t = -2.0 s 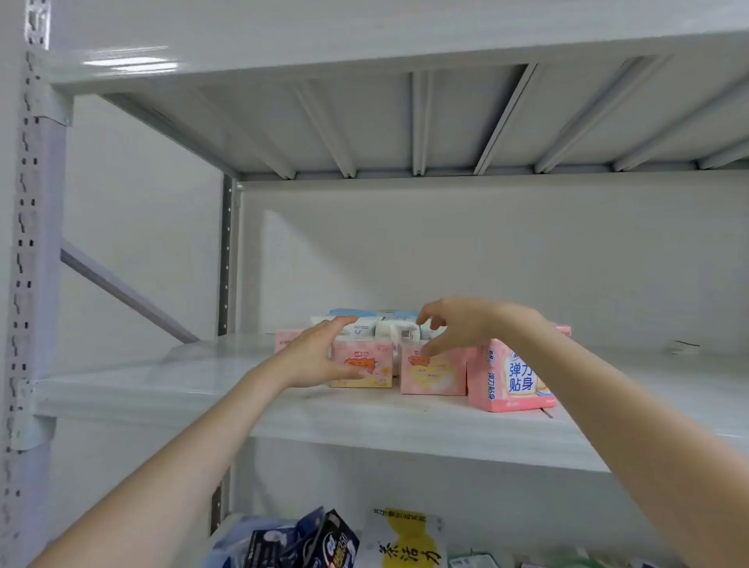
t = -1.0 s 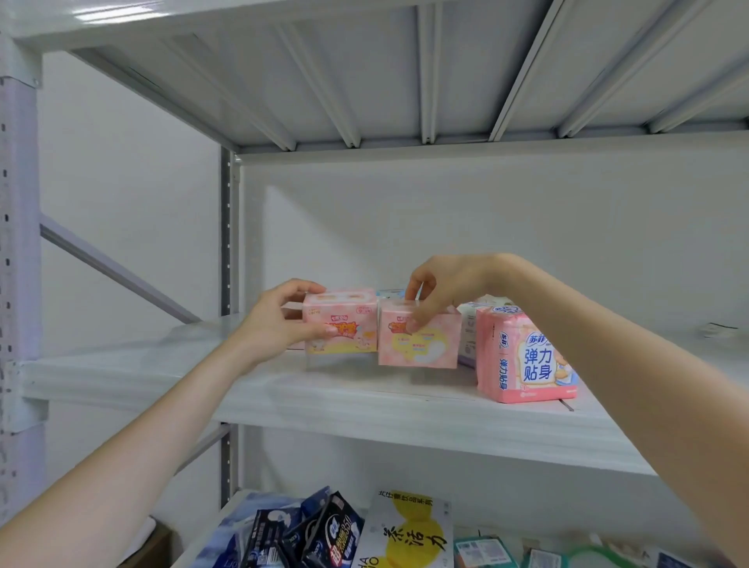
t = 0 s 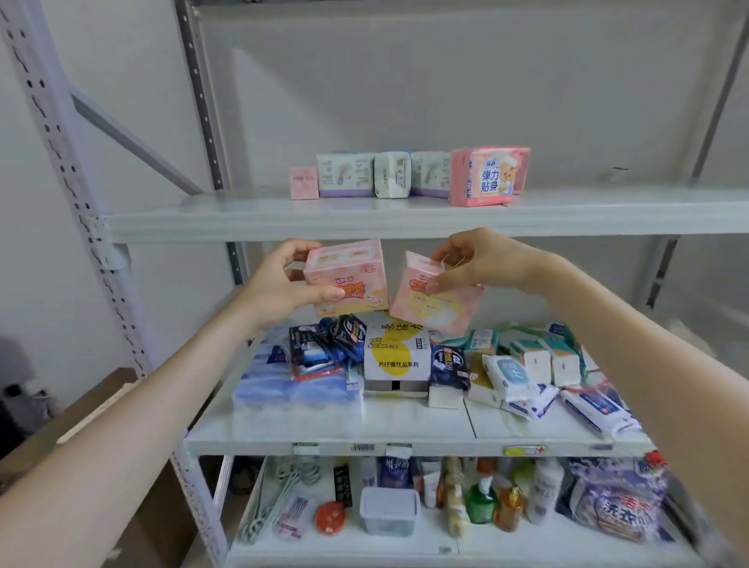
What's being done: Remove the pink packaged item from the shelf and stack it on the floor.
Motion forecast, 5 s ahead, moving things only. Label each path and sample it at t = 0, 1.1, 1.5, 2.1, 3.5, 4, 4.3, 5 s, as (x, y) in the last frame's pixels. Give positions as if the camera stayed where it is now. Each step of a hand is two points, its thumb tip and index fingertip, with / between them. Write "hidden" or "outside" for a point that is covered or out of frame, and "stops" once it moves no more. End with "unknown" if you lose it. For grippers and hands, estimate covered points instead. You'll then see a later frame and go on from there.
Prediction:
small light pink box: (348, 278) outside outside outside outside stops
small light pink box: (435, 295) outside outside outside outside stops
left hand: (344, 295)/(327, 249) outside outside outside outside outside outside outside
right hand: (424, 287)/(430, 265) outside outside outside outside outside outside outside

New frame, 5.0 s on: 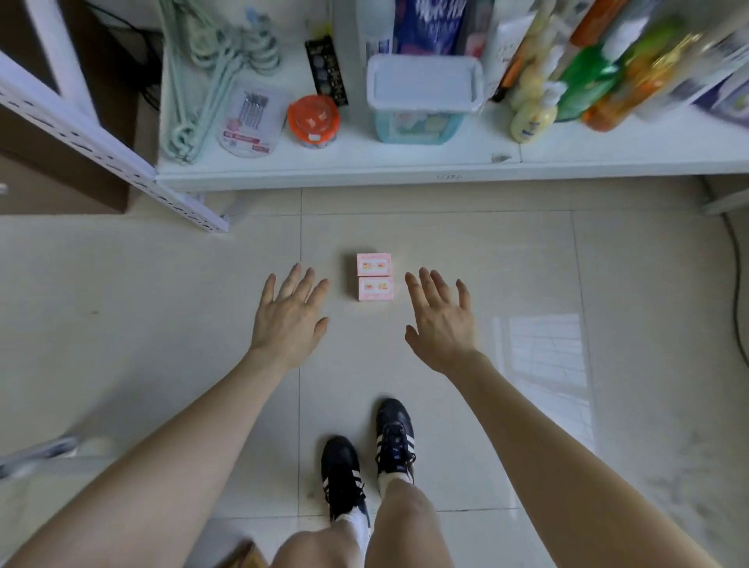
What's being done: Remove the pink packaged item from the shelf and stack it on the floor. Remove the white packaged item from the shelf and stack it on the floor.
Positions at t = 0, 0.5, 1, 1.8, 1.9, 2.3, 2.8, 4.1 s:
left hand: (325, 313)/(322, 275) (256, 340)/(249, 223) unknown
right hand: (409, 320)/(414, 267) (462, 338)/(526, 186) unknown

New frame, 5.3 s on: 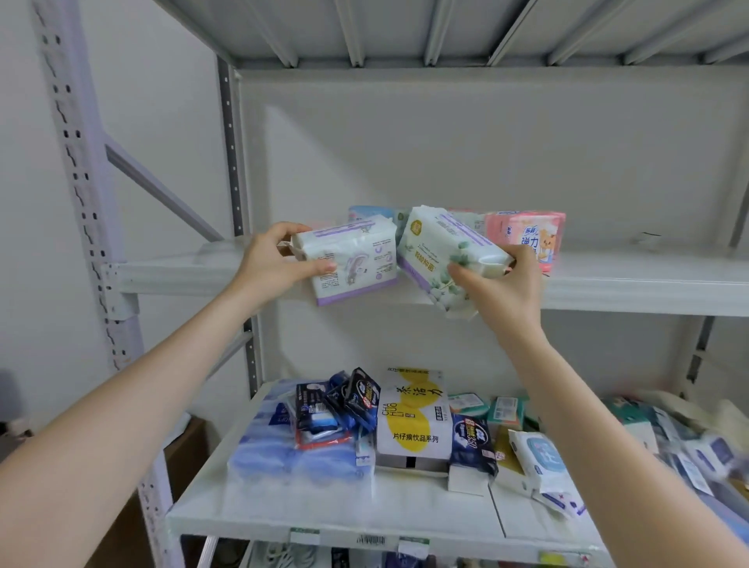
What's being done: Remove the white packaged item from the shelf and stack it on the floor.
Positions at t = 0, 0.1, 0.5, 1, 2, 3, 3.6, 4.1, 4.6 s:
white and purple pad pack: (349, 259) (347, 287) (369, 434) outside outside outside outside outside outside
white and purple pad pack: (448, 260) (458, 283) (511, 412) outside outside outside outside outside outside
left hand: (335, 268)/(313, 234) (332, 297)/(309, 262) (346, 432)/(321, 381) outside outside outside outside outside outside
right hand: (452, 267)/(489, 250) (462, 292)/(501, 272) (519, 423)/(561, 393) outside outside outside outside outside outside

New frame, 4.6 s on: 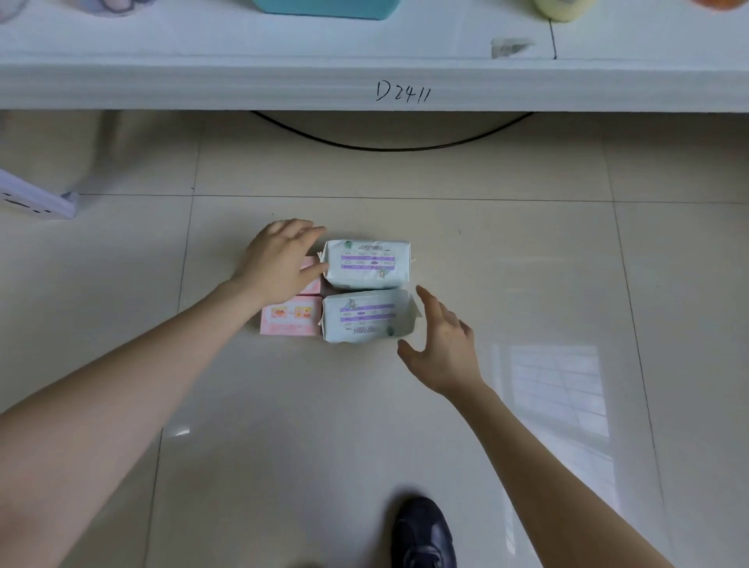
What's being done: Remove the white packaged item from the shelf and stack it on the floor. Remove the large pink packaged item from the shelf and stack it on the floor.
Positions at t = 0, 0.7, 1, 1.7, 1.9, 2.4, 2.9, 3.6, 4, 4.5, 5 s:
left hand: (323, 262)/(320, 225) (254, 313)/(237, 215) unknown
right hand: (400, 341)/(421, 286) (476, 381)/(501, 247) unknown

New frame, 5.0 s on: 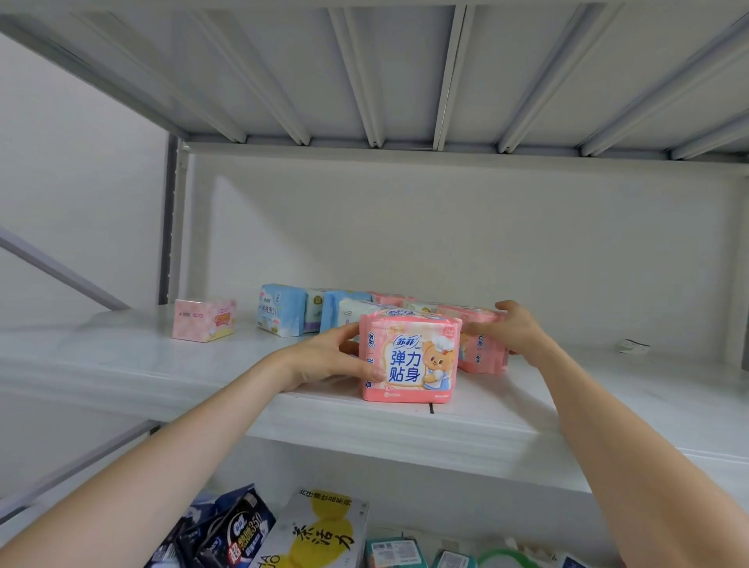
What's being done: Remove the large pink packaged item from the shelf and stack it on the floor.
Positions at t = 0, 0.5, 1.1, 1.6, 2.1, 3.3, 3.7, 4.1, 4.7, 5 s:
large pink pad pack with bear: (408, 357) (402, 361) (389, 365) (354, 407) outside hidden outside outside outside outside
large pink pad pack with bear: (480, 342) (487, 348) (511, 362) (552, 435) outside hidden hidden outside outside outside
left hand: (382, 380)/(389, 333) (374, 379)/(385, 334) (373, 397)/(392, 354) (337, 444)/(370, 363) outside unknown
right hand: (461, 325)/(497, 306) (487, 340)/(503, 332) (517, 349)/(547, 338) (569, 408)/(609, 393) outside unknown

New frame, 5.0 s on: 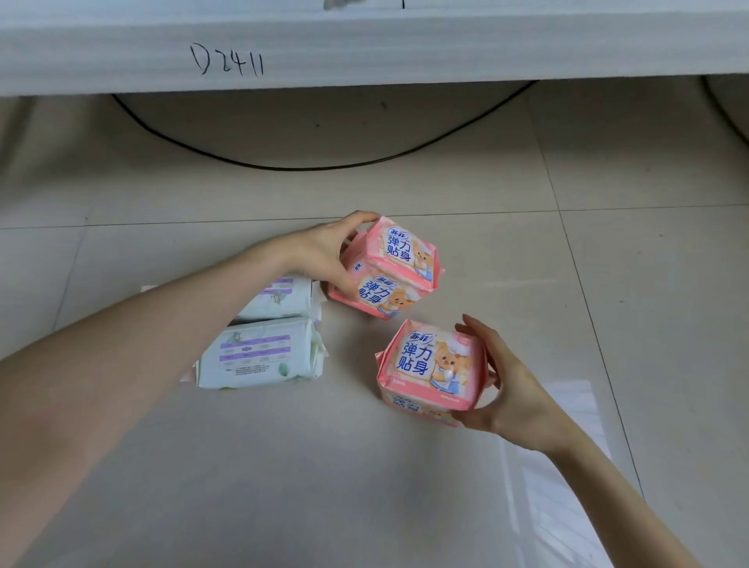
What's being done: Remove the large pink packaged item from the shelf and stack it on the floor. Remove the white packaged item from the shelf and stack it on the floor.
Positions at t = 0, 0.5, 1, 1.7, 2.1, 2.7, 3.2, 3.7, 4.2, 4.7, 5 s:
large pink pad pack with bear: (387, 268) (384, 274) (378, 278) (362, 273) (361, 264) (361, 264) (361, 264) (361, 264) hidden hidden hidden
large pink pad pack with bear: (431, 370) (423, 367) (388, 351) (367, 343) (365, 344) (365, 344) (365, 344) (365, 344) hidden hidden hidden
left hand: (355, 298)/(383, 222) (363, 301)/(375, 248) (348, 298)/(365, 264) (335, 294)/(351, 258) (323, 275)/(316, 229) (174, 371)/(183, 243) unknown
right hand: (451, 425)/(458, 327) (446, 417)/(458, 322) (413, 391)/(421, 306) (389, 379)/(396, 300) (419, 387)/(416, 301) (541, 468)/(507, 252) unknown

